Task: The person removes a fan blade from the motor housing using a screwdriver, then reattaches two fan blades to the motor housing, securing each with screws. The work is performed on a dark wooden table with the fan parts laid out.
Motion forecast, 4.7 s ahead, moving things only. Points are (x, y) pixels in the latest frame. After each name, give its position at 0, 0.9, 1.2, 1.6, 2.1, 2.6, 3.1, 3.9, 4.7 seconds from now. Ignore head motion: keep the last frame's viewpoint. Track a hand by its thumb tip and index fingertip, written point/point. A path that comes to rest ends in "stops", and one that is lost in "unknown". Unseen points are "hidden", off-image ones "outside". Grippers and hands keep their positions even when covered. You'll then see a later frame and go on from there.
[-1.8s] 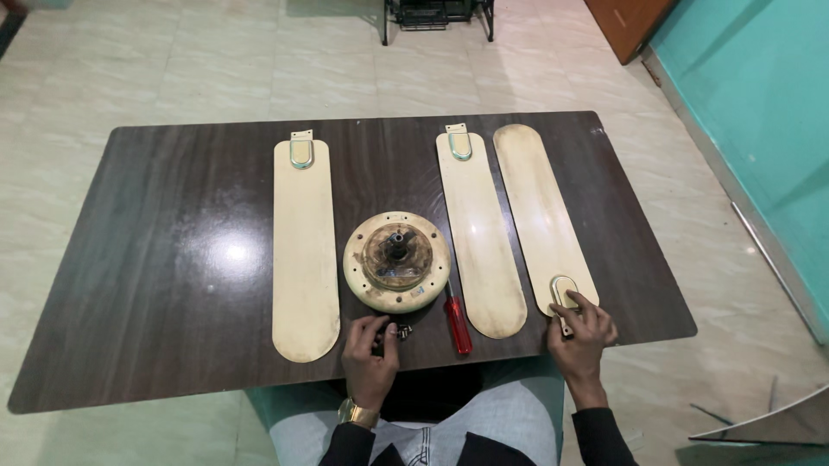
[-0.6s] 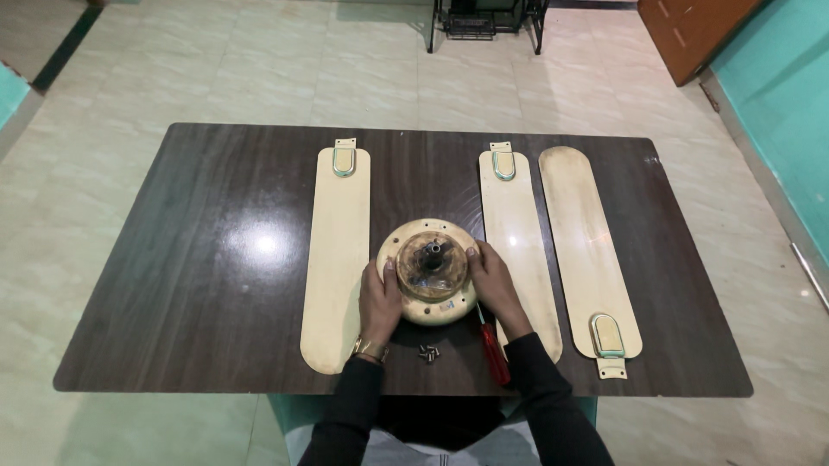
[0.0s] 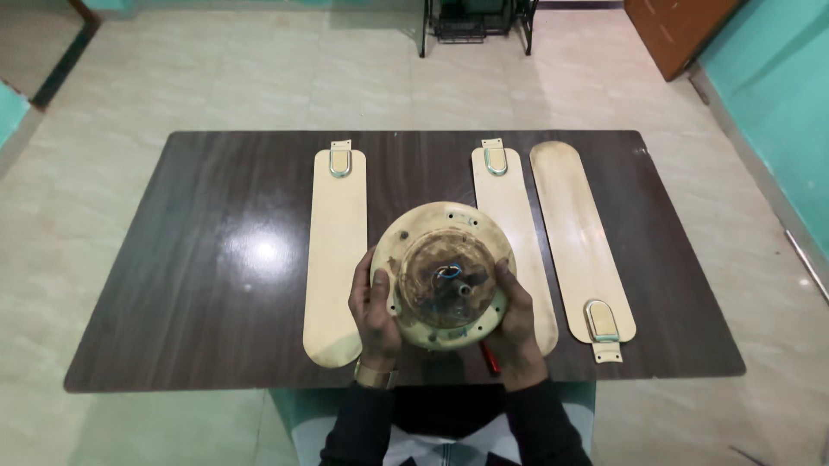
round cream fan motor housing: (443, 274) (448, 291) (457, 301) (464, 313) (468, 330) (472, 337) (467, 340) (465, 339) (467, 351)
left hand: (377, 271)/(382, 248) (353, 292)/(376, 251) (358, 299)/(391, 272) (354, 313)/(405, 279) (350, 336)/(401, 295) (359, 272)/(413, 266) (353, 281)/(408, 269) (341, 387)/(376, 325) (411, 373)/(359, 298)
right hand: (502, 261)/(470, 248) (547, 284)/(510, 266) (556, 295)/(509, 266) (570, 295)/(518, 266) (588, 306)/(535, 278) (592, 374)/(550, 316) (593, 373)/(542, 311) (590, 302)/(523, 239) (616, 361)/(545, 282)

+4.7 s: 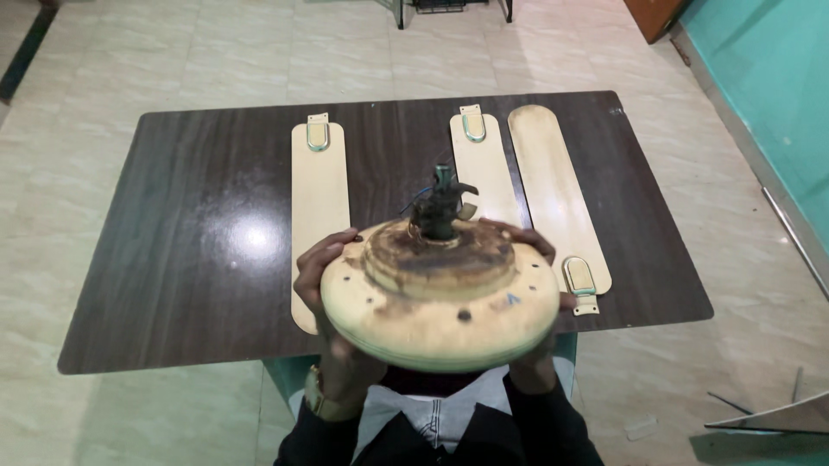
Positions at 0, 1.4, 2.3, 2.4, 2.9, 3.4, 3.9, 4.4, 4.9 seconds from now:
round cream fan motor housing: (439, 287) (431, 275) (435, 305) (436, 311) (437, 315) (463, 305) (452, 292) (417, 296) (416, 342)
left hand: (387, 310)/(336, 249) (327, 257)/(364, 270) (295, 301)/(324, 234) (273, 314)/(322, 229) (261, 332)/(326, 231) (379, 451)/(331, 327) (315, 371)/(321, 260) (309, 266)/(346, 211) (349, 308)/(373, 281)
right hand: (581, 294)/(516, 230) (526, 255)/(488, 263) (550, 302)/(529, 250) (550, 321)/(542, 238) (566, 292)/(554, 221) (545, 193)/(472, 161) (549, 224)/(512, 159) (515, 287)/(480, 239) (479, 322)/(467, 296)

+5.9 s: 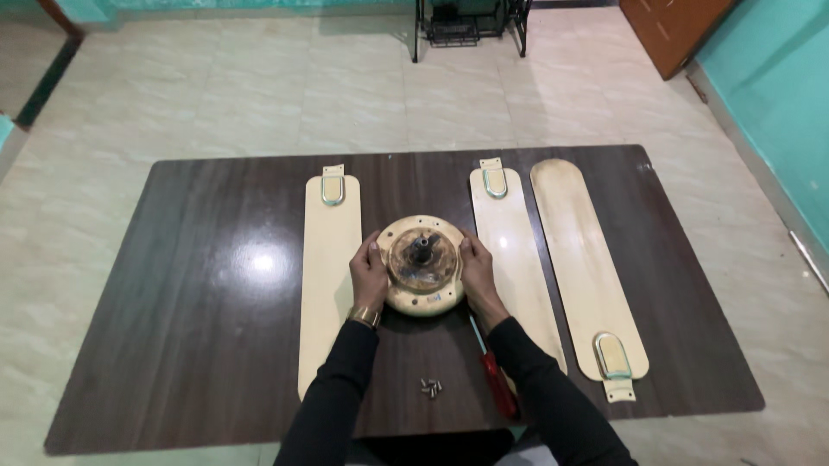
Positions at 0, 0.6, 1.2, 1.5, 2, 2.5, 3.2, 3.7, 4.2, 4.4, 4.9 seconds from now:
left hand: (375, 241)/(379, 231) (393, 283)/(371, 264) (393, 287)/(372, 268) (392, 288)/(370, 268) (392, 289)/(370, 269) (392, 289)/(370, 270) (393, 288)/(370, 269) (392, 289)/(371, 270) (428, 296)/(367, 271) (447, 307)/(367, 272) (447, 307)/(369, 272)
right hand: (464, 239)/(457, 232) (439, 235)/(428, 237) (413, 224)/(436, 249) (432, 298)/(444, 317) (471, 359)/(479, 350) (480, 390)/(496, 366) (482, 388)/(496, 366) (489, 387)/(494, 368) stops

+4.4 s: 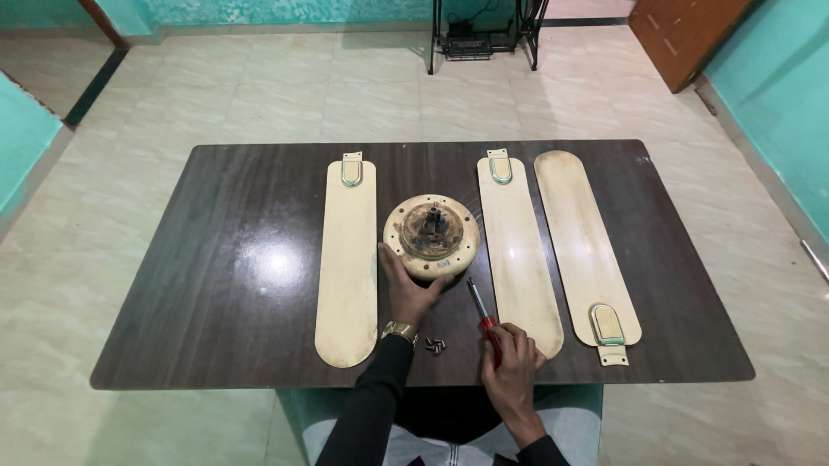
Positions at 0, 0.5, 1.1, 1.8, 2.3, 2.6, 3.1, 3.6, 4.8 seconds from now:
cream fan blade with bracket: (347, 260) (347, 260) (347, 260) (347, 260) (347, 260) (347, 260) (347, 260) (346, 256) (272, 345)
left hand: (450, 278)/(379, 244) (450, 277)/(381, 244) (451, 276)/(381, 243) (453, 276)/(382, 242) (454, 277)/(383, 242) (454, 276)/(382, 241) (449, 277)/(384, 245) (382, 313)/(339, 286) (171, 397)/(159, 386)
right hand: (487, 347)/(493, 330) (488, 346)/(494, 329) (487, 346)/(493, 329) (488, 347)/(495, 329) (489, 346)/(495, 328) (489, 346)/(495, 328) (489, 348)/(494, 329) (488, 344)/(494, 328) (343, 296)/(335, 294)

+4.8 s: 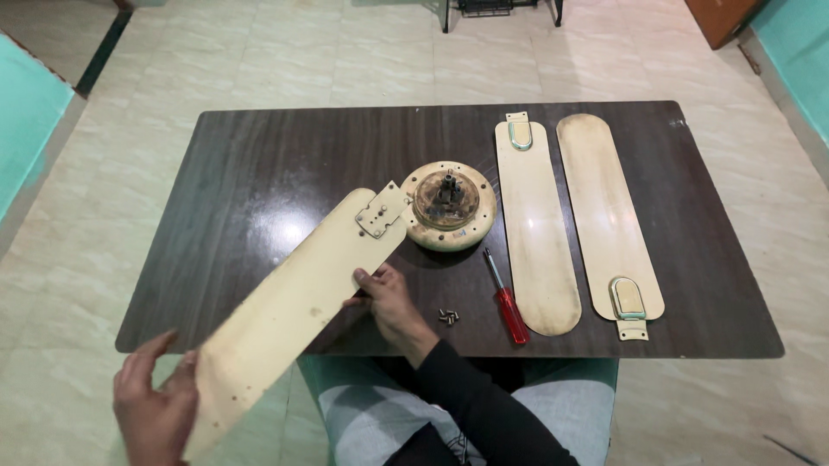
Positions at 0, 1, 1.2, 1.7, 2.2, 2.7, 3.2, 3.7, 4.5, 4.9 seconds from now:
cream fan blade with bracket: (288, 315) (262, 277) (269, 274) (261, 268) (264, 272) (266, 269) (265, 270) (274, 263) (266, 265) (263, 265)
small metal screw: hidden hidden hidden hidden hidden (458, 316) (459, 316) (462, 313) (427, 211) (413, 214)
left hand: (191, 363)/(180, 352) (327, 267)/(318, 253) (327, 267)/(317, 256) (343, 260)/(336, 248) (342, 258)/(338, 251) (344, 258)/(341, 252) (343, 258)/(341, 253) (344, 255)/(342, 247) (343, 252)/(345, 250) (341, 255)/(338, 247)
right hand: (357, 268)/(349, 265) (391, 267)/(388, 261) (405, 243)/(396, 242) (401, 235)/(390, 239) (484, 289)/(485, 271) (461, 322)/(457, 307) (470, 322)/(462, 309) (468, 316)/(464, 308) (443, 222)/(428, 212) (419, 217)/(411, 210)

